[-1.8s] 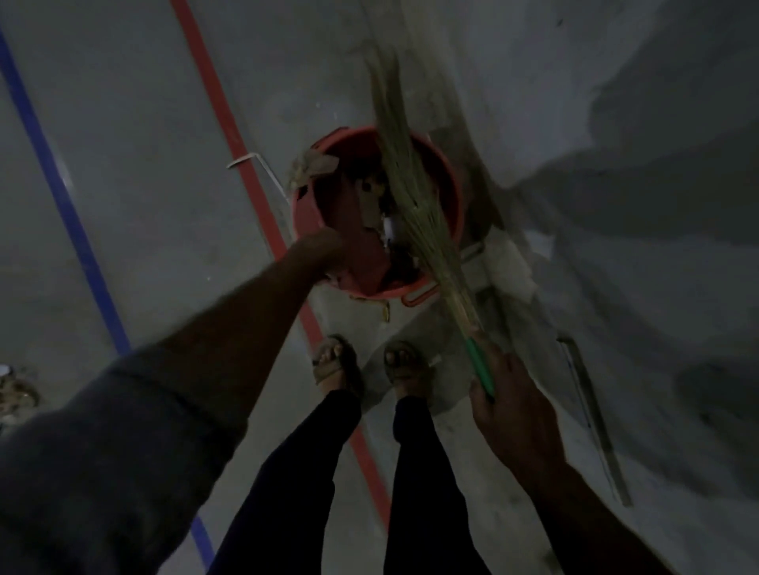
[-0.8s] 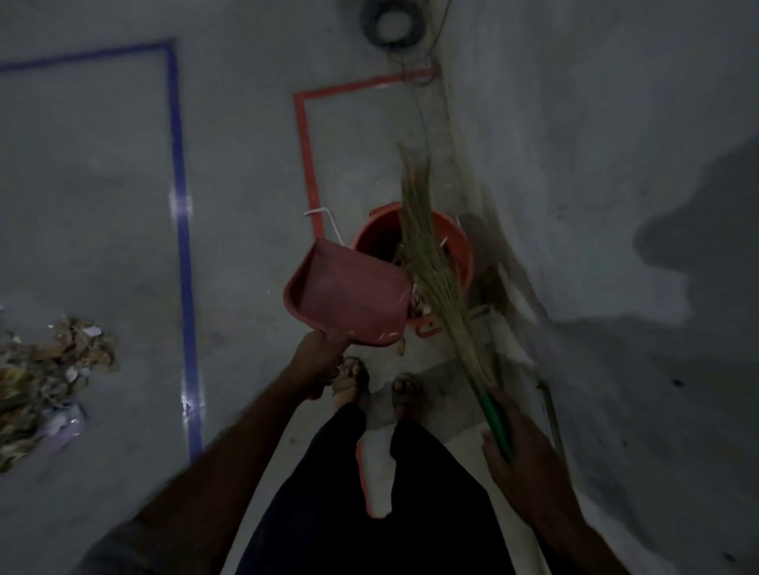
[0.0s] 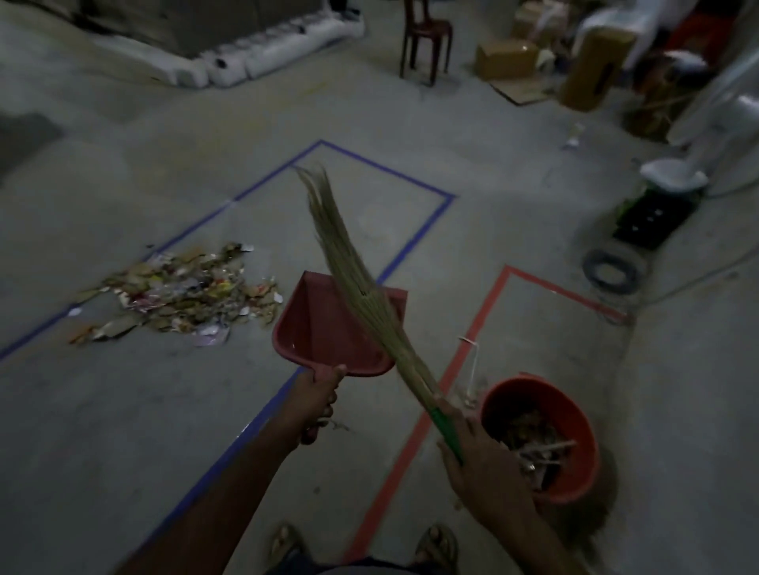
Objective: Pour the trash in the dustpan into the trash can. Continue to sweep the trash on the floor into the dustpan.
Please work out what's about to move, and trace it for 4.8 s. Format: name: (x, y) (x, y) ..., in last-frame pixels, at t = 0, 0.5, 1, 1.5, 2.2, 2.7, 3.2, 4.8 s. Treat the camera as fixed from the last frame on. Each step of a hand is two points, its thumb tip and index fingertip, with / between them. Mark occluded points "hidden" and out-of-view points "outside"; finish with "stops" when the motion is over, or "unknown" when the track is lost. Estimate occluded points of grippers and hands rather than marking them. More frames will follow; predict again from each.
red plastic dustpan: (334, 327) (109, 328) (39, 321) (59, 296) (132, 295) (143, 310) (149, 322) (142, 296)
grass broom with green handle: (377, 314) (154, 297) (91, 272) (137, 286) (194, 293) (238, 290) (214, 309) (192, 295)
pile of cardboard scraps and wrappers: (187, 294) (187, 294) (187, 294) (187, 294) (187, 294) (187, 294) (156, 275) (138, 254)
left hand: (344, 366)/(328, 386) (129, 363)/(114, 386) (58, 352)/(51, 367) (68, 317)/(56, 323) (131, 310)/(122, 314) (136, 324)/(130, 328) (147, 336)/(138, 336) (146, 303)/(139, 308)
right hand: (440, 450)/(444, 396) (235, 401)/(229, 353) (163, 339)/(154, 305) (179, 307)/(172, 296) (214, 322)/(206, 301) (234, 314)/(240, 308) (231, 324)/(229, 315) (222, 311)/(210, 292)

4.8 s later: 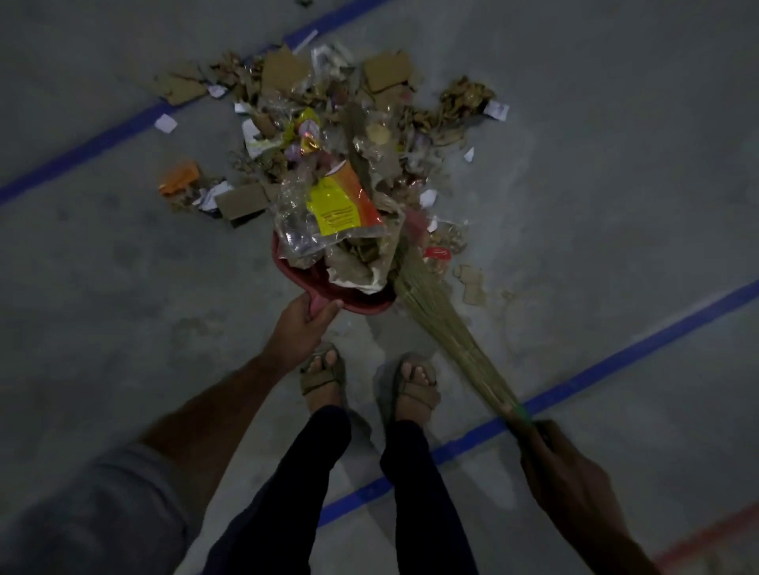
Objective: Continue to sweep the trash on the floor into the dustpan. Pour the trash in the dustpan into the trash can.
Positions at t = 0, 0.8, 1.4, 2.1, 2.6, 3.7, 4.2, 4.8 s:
red plastic dustpan: (332, 275) hidden hidden hidden hidden outside outside outside
grass broom with green handle: (441, 326) outside hidden hidden hidden outside outside outside

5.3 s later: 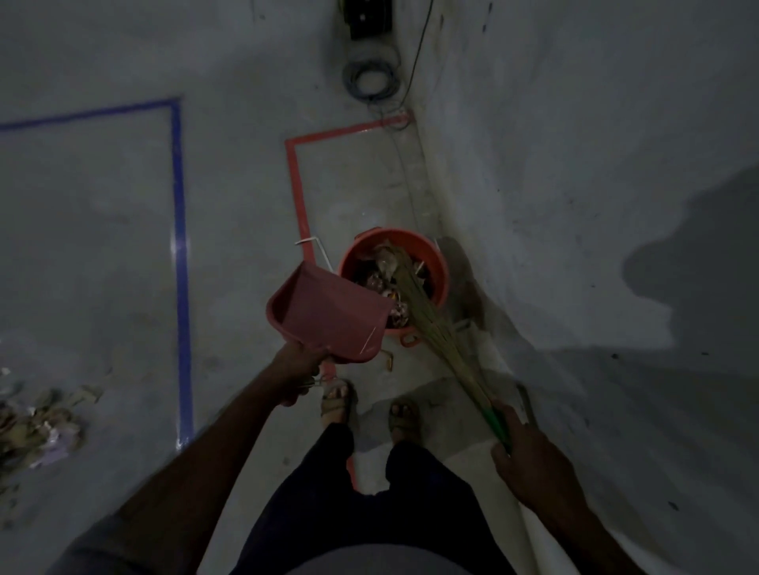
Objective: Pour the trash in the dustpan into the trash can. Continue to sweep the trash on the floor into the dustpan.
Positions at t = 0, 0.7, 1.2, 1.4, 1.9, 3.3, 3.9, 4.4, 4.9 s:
red plastic dustpan: (328, 313) (145, 397) outside outside outside outside outside outside outside
grass broom with green handle: (436, 332) (187, 354) outside outside outside outside outside outside outside
pile of cardboard scraps and wrappers: (36, 429) (36, 429) (36, 429) (36, 429) (36, 429) (36, 429) outside outside outside
left hand: (331, 345)/(321, 361) (180, 430)/(178, 458) outside outside outside outside outside outside outside
right hand: (496, 443)/(500, 396) (327, 440)/(305, 386) outside outside outside (23, 480)/(30, 452) outside outside outside

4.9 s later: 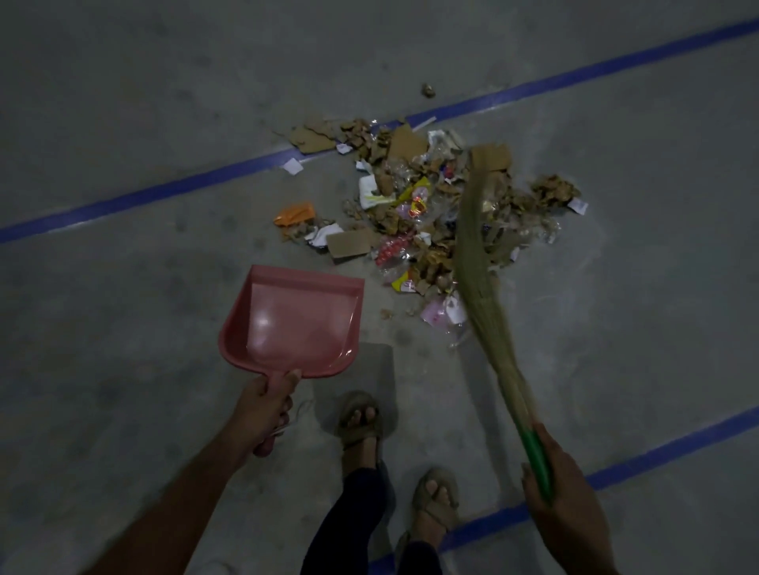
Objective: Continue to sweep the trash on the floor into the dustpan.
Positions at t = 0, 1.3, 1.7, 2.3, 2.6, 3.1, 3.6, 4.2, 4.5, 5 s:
red plastic dustpan: (294, 322) (341, 289) (364, 288) (408, 256) (412, 261) (418, 263) (533, 160) hidden hidden hidden
grass broom with green handle: (491, 326) (474, 321) (494, 290) (500, 273) (478, 279) (492, 297) (727, 245) hidden hidden hidden
pile of cardboard scraps and wrappers: (427, 213) (471, 193) (468, 199) (459, 209) (464, 206) (498, 191) (485, 285) stops
left hand: (298, 373)/(282, 392) (335, 334)/(323, 346) (353, 322)/(341, 334) (395, 276)/(384, 279) (407, 284)/(394, 290) (419, 293)/(413, 299) (548, 249)/(528, 278) unknown
right hand: (522, 471)/(538, 423) (563, 422)/(557, 371) (560, 405)/(562, 362) (552, 341)/(548, 312) (539, 370)/(535, 335) (583, 448)/(579, 396) outside unknown

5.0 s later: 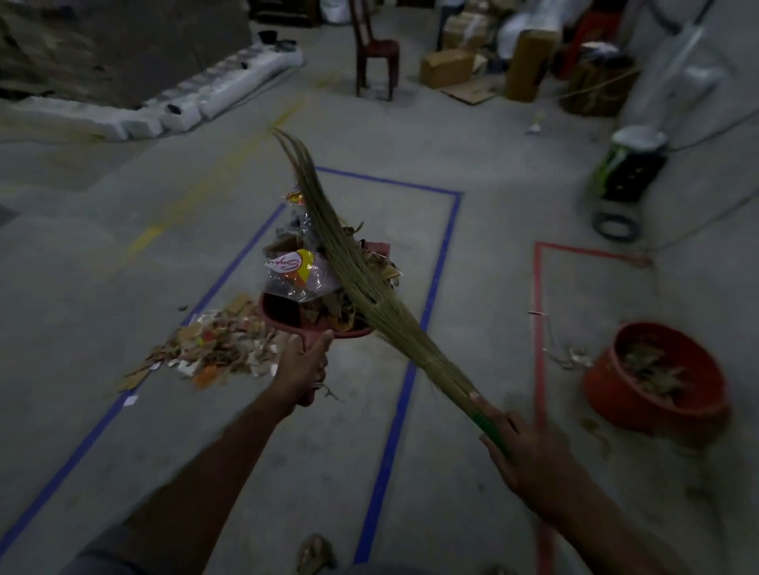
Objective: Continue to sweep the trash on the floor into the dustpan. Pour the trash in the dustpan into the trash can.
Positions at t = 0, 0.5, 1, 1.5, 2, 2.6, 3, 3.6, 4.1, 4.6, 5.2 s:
red plastic dustpan: (315, 303) (605, 321) (719, 333) (681, 338) (677, 346) (683, 345) (725, 337) (705, 299) (520, 336) (348, 394) (225, 355)
grass broom with green handle: (377, 302) (679, 342) outside (746, 359) (750, 365) (755, 381) outside outside (567, 294) (388, 325) (268, 319)
left hand: (329, 333)/(320, 354) (611, 354)/(603, 370) (722, 358)/(709, 368) (686, 362)/(681, 360) (666, 361)/(670, 354) (689, 358)/(668, 364) (729, 359)/(713, 366) (720, 333)/(717, 348) (540, 370)/(544, 392) (379, 420)/(386, 441) (249, 376)/(248, 387)
right hand: (483, 449)/(477, 389) outside outside outside outside outside outside outside (670, 393)/(669, 344) (502, 387)/(481, 345) (342, 336)/(325, 321)

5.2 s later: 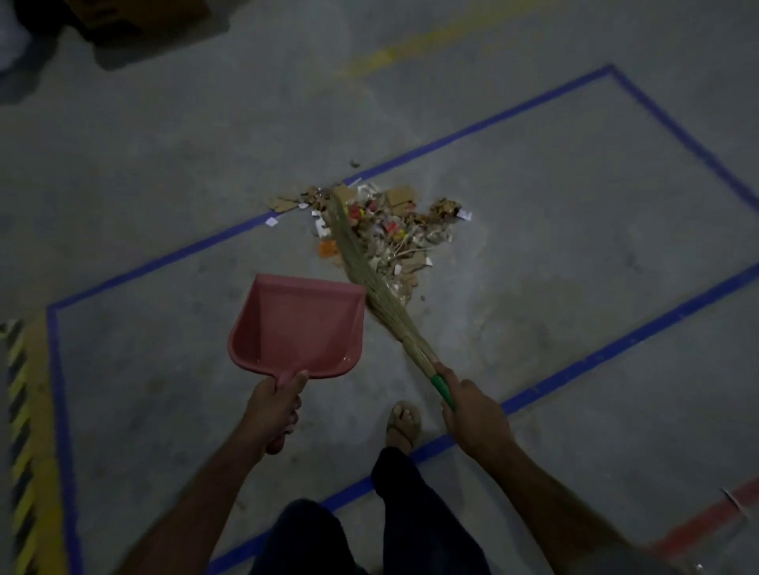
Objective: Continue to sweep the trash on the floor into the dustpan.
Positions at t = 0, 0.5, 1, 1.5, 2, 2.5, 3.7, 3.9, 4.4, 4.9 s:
red plastic dustpan: (299, 327) (325, 306) (282, 270) (257, 252) (244, 220) (215, 189) (261, 172) (265, 175) (290, 204) (328, 216)
grass broom with green handle: (382, 302) (418, 319) (372, 274) (348, 257) (317, 220) (269, 200) (329, 165) (341, 159) (375, 208) (367, 245)
pile of cardboard scraps and wrappers: (382, 231) (382, 231) (375, 222) (363, 219) (360, 211) (350, 190) (350, 190) (350, 190) (350, 190) (363, 196)
left hand: (305, 373)/(291, 392) (327, 333)/(323, 342) (285, 296)/(277, 304) (259, 276)/(253, 284) (244, 241)/(239, 248) (217, 208)/(213, 214) (253, 190)/(244, 190) (256, 191)/(250, 195) (277, 214)/(271, 218) (317, 222)/(312, 224)
right hand: (445, 400)/(443, 360) (454, 343)/(448, 329) (416, 318)/(415, 300) (382, 298)/(383, 282) (331, 250)/(342, 244) (294, 227)/(295, 217) (329, 205)/(339, 193) (344, 193)/(351, 182) (374, 252)/(385, 243) (373, 269)/(378, 256)

